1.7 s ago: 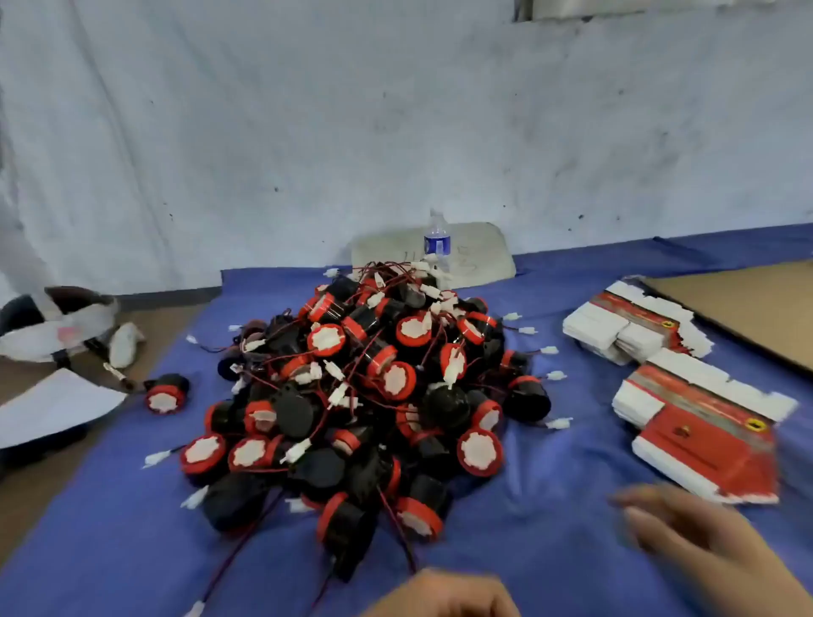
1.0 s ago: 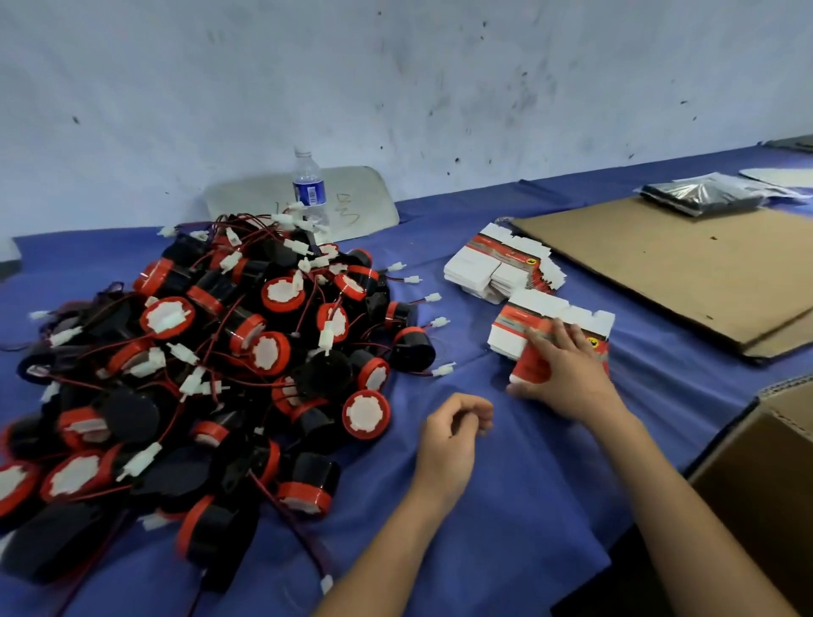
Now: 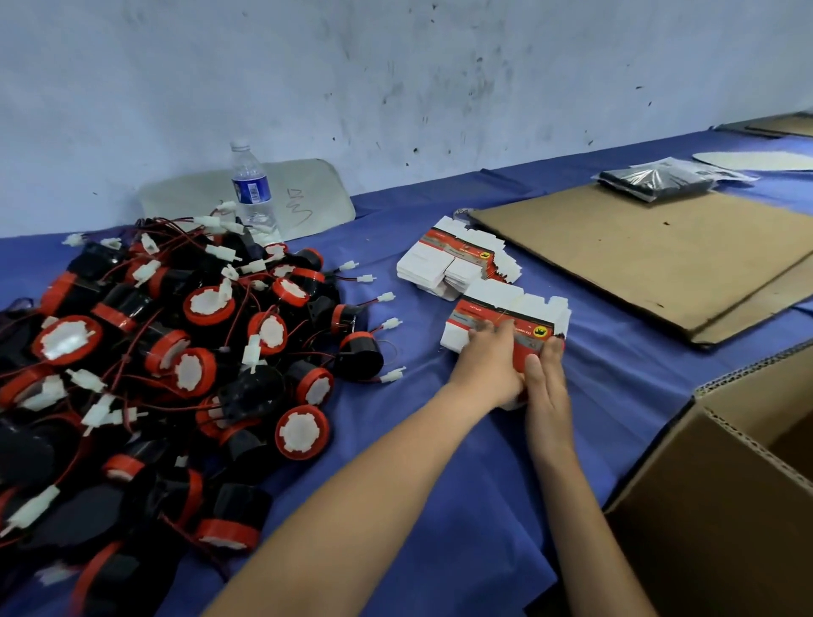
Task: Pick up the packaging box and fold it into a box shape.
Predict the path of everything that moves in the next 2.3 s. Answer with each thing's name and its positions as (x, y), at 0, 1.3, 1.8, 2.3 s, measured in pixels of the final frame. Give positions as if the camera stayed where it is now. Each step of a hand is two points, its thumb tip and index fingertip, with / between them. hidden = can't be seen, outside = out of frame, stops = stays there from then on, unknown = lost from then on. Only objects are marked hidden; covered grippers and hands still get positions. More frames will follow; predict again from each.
red and white packaging box: (506, 331) (528, 338) (551, 407) (346, 496)
left hand: (518, 374)/(510, 334) (478, 340)/(482, 325) (479, 314)/(487, 313) (312, 390)/(350, 356)
right hand: (529, 357)/(550, 337) (563, 331)/(554, 332) (580, 377)/(564, 391) (392, 445)/(403, 415)

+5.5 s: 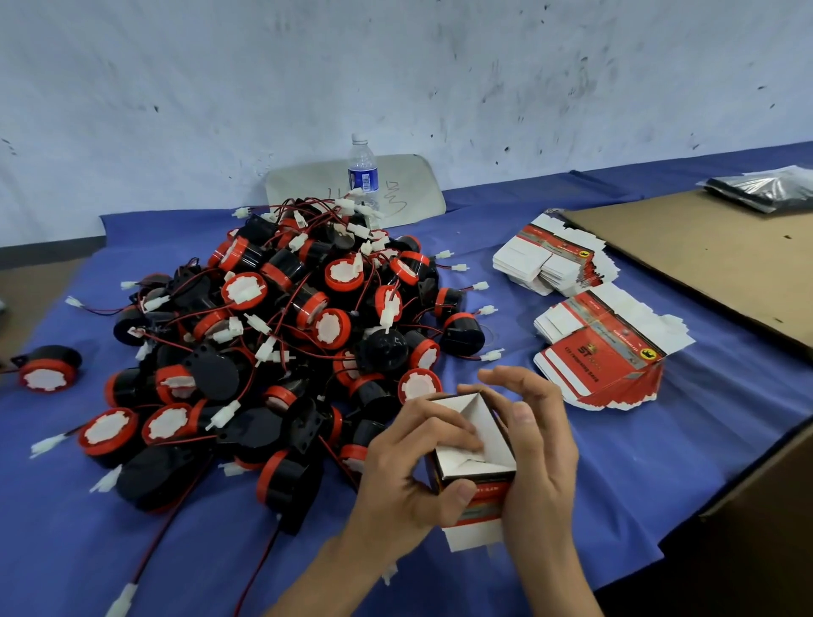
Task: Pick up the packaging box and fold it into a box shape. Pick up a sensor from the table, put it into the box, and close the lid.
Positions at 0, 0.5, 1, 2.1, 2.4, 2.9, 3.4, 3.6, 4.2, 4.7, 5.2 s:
red and white packaging box: hidden hidden hidden (478, 482) (478, 482) (478, 482) (478, 482) (481, 518) (456, 493) (447, 470) (447, 468)
black and red wired sensor: (419, 388) (419, 388) (419, 388) (431, 398) (458, 259) (524, 492) (484, 475) (483, 477) (461, 482) (456, 493) hidden

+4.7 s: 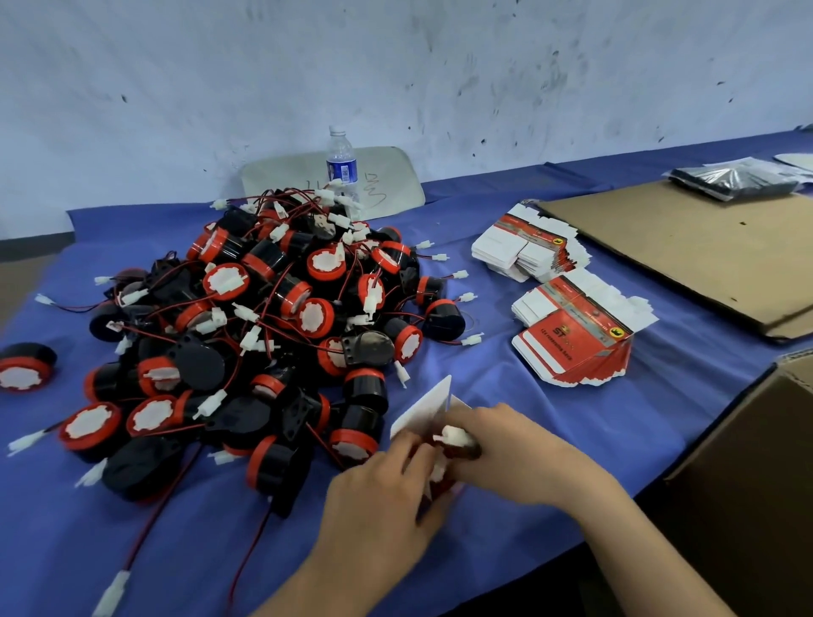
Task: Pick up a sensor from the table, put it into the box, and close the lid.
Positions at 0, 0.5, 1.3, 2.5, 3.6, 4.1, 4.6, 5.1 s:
left hand: (460, 488)/(437, 479) (440, 453)/(438, 432) (460, 469)/(441, 433) (452, 468)/(465, 447) (439, 461)/(431, 439) (454, 467)/(429, 391) (442, 506)/(434, 454) (445, 448)/(462, 423)
right hand: (450, 454)/(438, 440) (466, 406)/(463, 412) (451, 405)/(444, 390) (504, 386)/(495, 385) (436, 439)/(438, 452) (460, 430)/(444, 425) (459, 472)/(447, 482) (463, 420)/(448, 411)

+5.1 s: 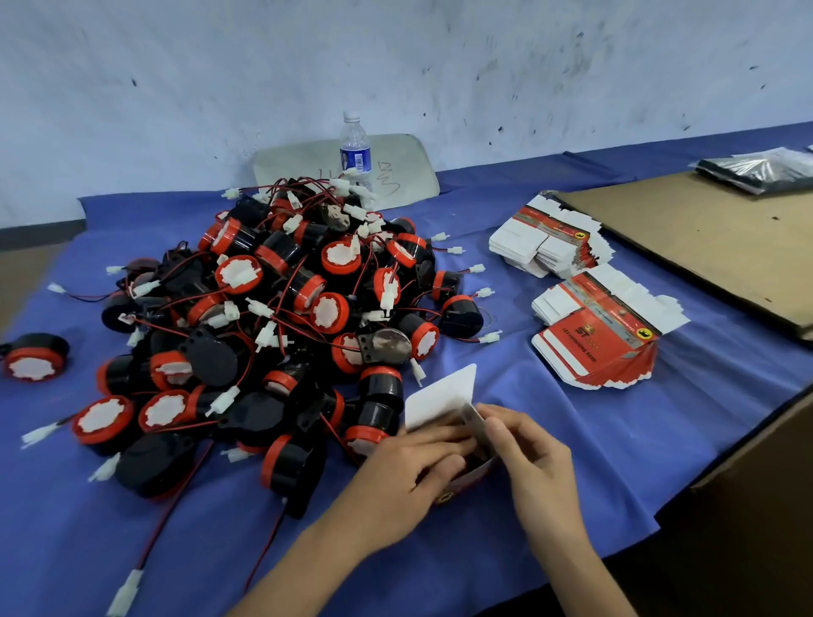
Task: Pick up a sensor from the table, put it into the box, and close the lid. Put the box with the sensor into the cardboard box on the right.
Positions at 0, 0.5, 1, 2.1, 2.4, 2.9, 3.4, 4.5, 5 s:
red and white packaging box: (453, 443) (457, 436) (489, 423) (471, 418) (472, 418) (542, 352) hidden hidden hidden
left hand: (465, 454)/(483, 427) (468, 468)/(469, 440) (450, 430)/(495, 408) (443, 420)/(450, 412) (439, 419)/(449, 415) (433, 424)/(437, 373) (448, 433)/(447, 385) (442, 431)/(460, 399) (639, 347)/(611, 292)
right hand: (484, 423)/(469, 415) (478, 451)/(463, 436) (511, 359)/(480, 368) (466, 425)/(459, 407) (475, 435)/(458, 404) (545, 379)/(546, 332) outside (593, 333)/(658, 316) (662, 361)/(655, 336)

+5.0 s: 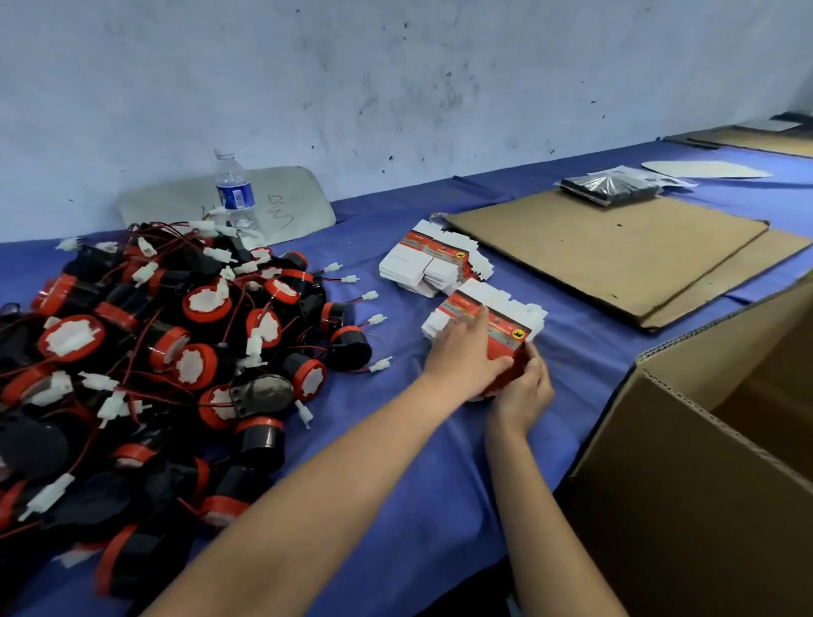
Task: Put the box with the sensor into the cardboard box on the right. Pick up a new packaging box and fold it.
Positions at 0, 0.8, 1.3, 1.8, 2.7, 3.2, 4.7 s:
red and white packaging box: (485, 331) (491, 336) (491, 337) (485, 341) (498, 344) (504, 351) (299, 465)
left hand: (510, 357)/(483, 308) (481, 350)/(490, 330) (467, 323)/(463, 316) (472, 317)/(464, 318) (475, 320)/(478, 313) (434, 334)/(441, 333) (277, 444)/(303, 436)
right hand: (533, 365)/(527, 343) (499, 351)/(493, 361) (496, 357)/(497, 361) (497, 359)/(497, 358) (520, 365)/(518, 365) (542, 371)/(528, 375) (321, 457)/(339, 413)

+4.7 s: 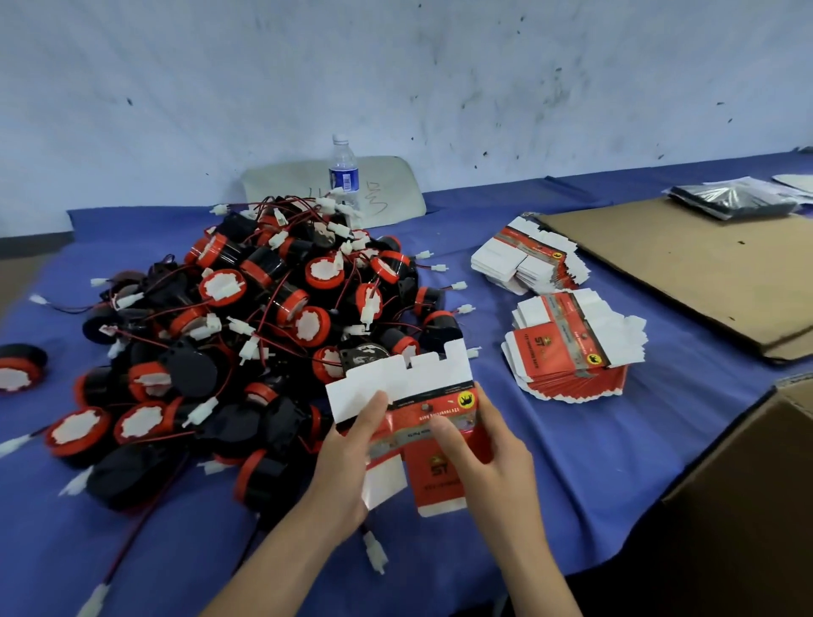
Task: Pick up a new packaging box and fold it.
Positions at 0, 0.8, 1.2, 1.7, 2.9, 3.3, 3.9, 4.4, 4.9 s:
red and white packaging box: (409, 424) (443, 448) (447, 444) (453, 458) (467, 474) (479, 470) (479, 408) (459, 412) (459, 412)
black and red wired sensor: (359, 399) (359, 399) (359, 399) (359, 399) (359, 399) (359, 399) (359, 399) (364, 398) (439, 340)
left hand: (392, 402)/(408, 401) (462, 431)/(374, 322) (462, 444)/(394, 341) (473, 446)/(410, 347) (475, 464)/(455, 446) (477, 493)/(453, 394) (452, 386)/(456, 431) (382, 408)/(361, 357) (417, 367)/(427, 295)
right hand: (433, 419)/(444, 385) (488, 435)/(414, 423) (478, 409)/(453, 365) (467, 410)/(443, 434) (500, 420)/(472, 389) (523, 399)/(488, 401) (534, 400)/(498, 389) (537, 417)/(513, 405) (520, 397)/(481, 373)

